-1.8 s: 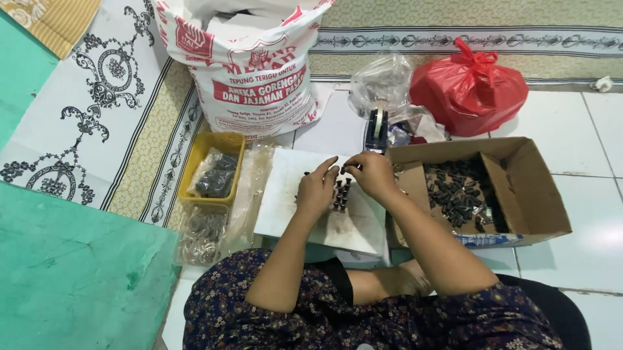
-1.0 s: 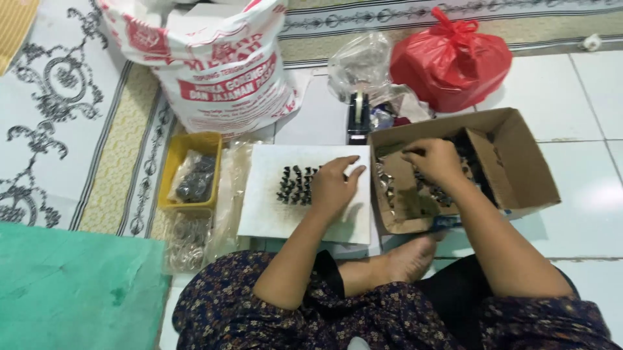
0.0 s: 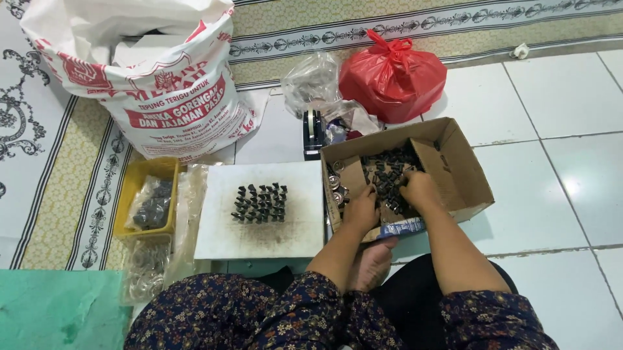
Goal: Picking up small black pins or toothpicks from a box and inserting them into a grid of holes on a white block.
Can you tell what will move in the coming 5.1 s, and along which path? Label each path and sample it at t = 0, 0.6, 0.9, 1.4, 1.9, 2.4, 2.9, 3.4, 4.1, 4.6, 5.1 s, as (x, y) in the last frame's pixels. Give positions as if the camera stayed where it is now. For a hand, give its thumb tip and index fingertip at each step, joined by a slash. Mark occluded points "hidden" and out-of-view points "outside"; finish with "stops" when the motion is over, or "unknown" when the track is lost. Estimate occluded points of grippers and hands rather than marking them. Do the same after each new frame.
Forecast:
small black pin: hidden hidden (380, 182) (364, 209) (364, 217) (356, 210) (338, 225) (335, 244) (336, 244) (330, 241) (324, 238)
left hand: (378, 209)/(375, 197) (376, 196)/(378, 190) (379, 182)/(373, 179) (367, 220)/(365, 211) (371, 228)/(364, 221) (355, 220)/(356, 214) (336, 236)/(335, 230) (332, 251)/(332, 248) (338, 255)/(332, 248) (329, 252)/(325, 246) (317, 248)/(315, 243)
right hand: (402, 188)/(403, 178) (384, 185)/(385, 180) (384, 186)/(387, 181) (368, 218)/(372, 207) (379, 205)/(374, 202) (363, 222)/(365, 207) (345, 236)/(341, 224) (337, 254)/(336, 246) (338, 251)/(337, 243) (328, 249)/(332, 246) (320, 244)/(324, 241)

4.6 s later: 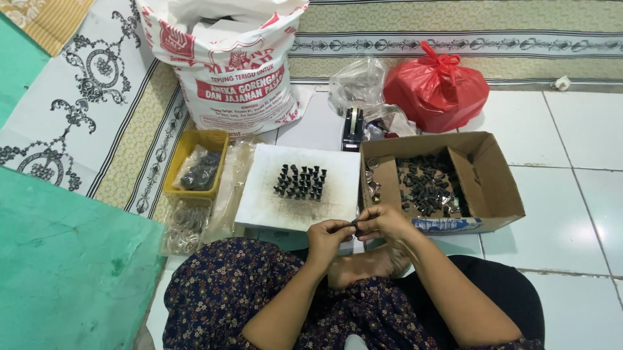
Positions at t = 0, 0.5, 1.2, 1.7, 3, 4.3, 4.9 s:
small black pin: (353, 224) (346, 222) (320, 193) hidden (323, 196) stops
left hand: (355, 229)/(351, 225) (344, 225)/(341, 220) (317, 199)/(316, 188) (326, 197)/(327, 184) (407, 207)/(406, 195) (412, 203)/(410, 192) (394, 190)/(392, 187)
right hand: (354, 227)/(358, 225) (346, 223)/(349, 221) (322, 198)/(322, 191) (348, 187)/(345, 175) (424, 187)/(422, 194) (418, 192)/(417, 196) (395, 188)/(395, 187)

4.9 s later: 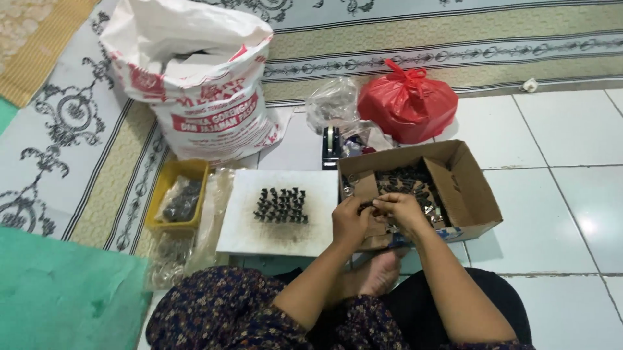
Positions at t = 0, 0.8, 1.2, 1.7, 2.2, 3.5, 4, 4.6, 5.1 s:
small black pin: (370, 204) (327, 247) (319, 242) (320, 240) (313, 236) (322, 248) (291, 213) (294, 212) (296, 211)
small black cap: hidden (330, 248) (319, 246) (321, 241) (312, 234) (324, 254) (310, 210) (320, 205) (312, 205)
left hand: (371, 206)/(368, 203) (323, 250)/(318, 244) (316, 243)/(311, 237) (316, 241)/(316, 238) (309, 239)/(309, 233) (319, 247)/(317, 244) (296, 212)/(296, 204) (315, 204)/(317, 190) (387, 212)/(388, 208)
right hand: (373, 203)/(374, 201) (324, 242)/(323, 243) (315, 243)/(317, 241) (323, 240)/(323, 235) (320, 230)/(318, 227) (320, 250)/(323, 248) (314, 211)/(314, 205) (326, 211)/(319, 202) (414, 209)/(412, 203)

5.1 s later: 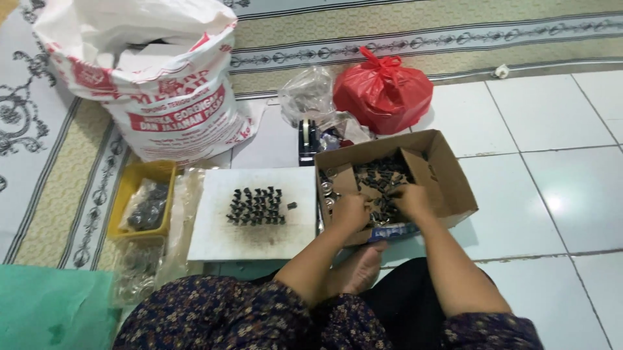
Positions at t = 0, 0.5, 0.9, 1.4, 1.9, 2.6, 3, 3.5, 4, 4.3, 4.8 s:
small black pin: hidden hidden hidden (377, 192) (371, 196) (337, 214) (321, 220) (313, 242) (304, 248) (300, 248) (291, 234)
left hand: (367, 206)/(368, 202) (371, 205)/(370, 191) (372, 197)/(375, 186) (370, 196)/(376, 189) (369, 211)/(369, 194) (348, 223)/(334, 209) (327, 231)/(314, 211) (314, 252)/(302, 227) (299, 257)/(290, 232) (296, 259)/(291, 238) (284, 239)/(281, 232)
right hand: (394, 200)/(393, 195) (381, 197)/(382, 201) (377, 196)/(383, 196) (380, 194)/(384, 190) (376, 199)/(376, 196) (375, 185)/(373, 180) (325, 217)/(323, 215) (311, 246)/(312, 243) (295, 253)/(300, 249) (295, 256)/(299, 251) (288, 242)/(289, 234)

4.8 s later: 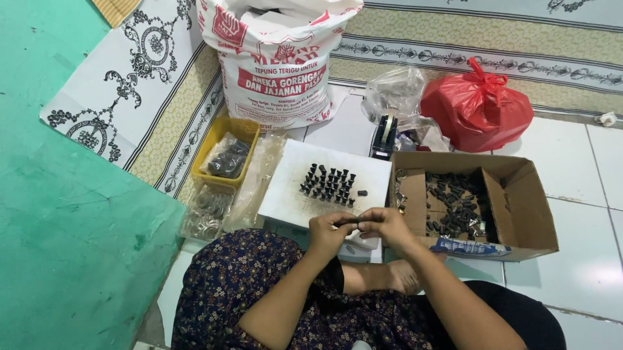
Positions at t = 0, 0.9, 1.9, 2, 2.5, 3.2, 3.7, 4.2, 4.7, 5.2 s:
small black cap: (362, 192) (361, 192) (372, 195) (376, 192) (482, 197) hidden hidden hidden hidden hidden
small black pin: (355, 222) (355, 180) (355, 188) (355, 188) (354, 186) stops
left hand: (355, 224)/(354, 216) (357, 184)/(361, 178) (356, 190)/(356, 189) (356, 190)/(356, 189) (400, 186)/(398, 183) (447, 226)/(443, 201) (453, 212)/(447, 203) (451, 204)/(449, 198) (440, 204)/(441, 205) (433, 202)/(436, 202)
right hand: (358, 227)/(358, 220) (361, 200)/(361, 191) (368, 202)/(367, 191) (373, 200)/(372, 186) (481, 201)/(487, 193) (450, 219)/(448, 221) (455, 208)/(454, 207) (461, 202)/(461, 199) (453, 204)/(451, 202) (447, 199)/(447, 197)

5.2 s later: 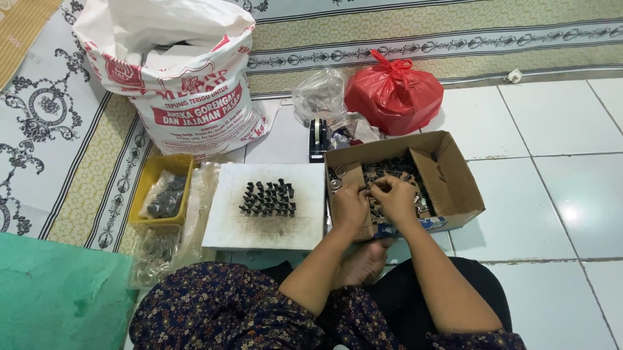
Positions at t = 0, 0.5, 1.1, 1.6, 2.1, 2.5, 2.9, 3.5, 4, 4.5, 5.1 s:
small black pin: (366, 191) (341, 193) (319, 221) (318, 239) (302, 218) (289, 190) (291, 194) (293, 201) stops
left hand: (361, 192)/(364, 191) (335, 198)/(335, 191) (312, 223)/(313, 218) (309, 242)/(310, 236) (292, 219)/(294, 214) (278, 191)/(286, 182) (299, 185)/(303, 175) (375, 193)/(379, 189) (380, 187)/(380, 185) (382, 179)/(382, 179) (379, 181)/(380, 179)
right hand: (373, 186)/(374, 184) (352, 189)/(355, 186) (317, 222)/(315, 220) (311, 243)/(314, 237) (293, 226)/(298, 217) (300, 195)/(299, 189) (303, 198)/(306, 194) (409, 203)/(410, 199) (412, 198)/(410, 199) (403, 187)/(402, 182) (401, 197)/(400, 188)

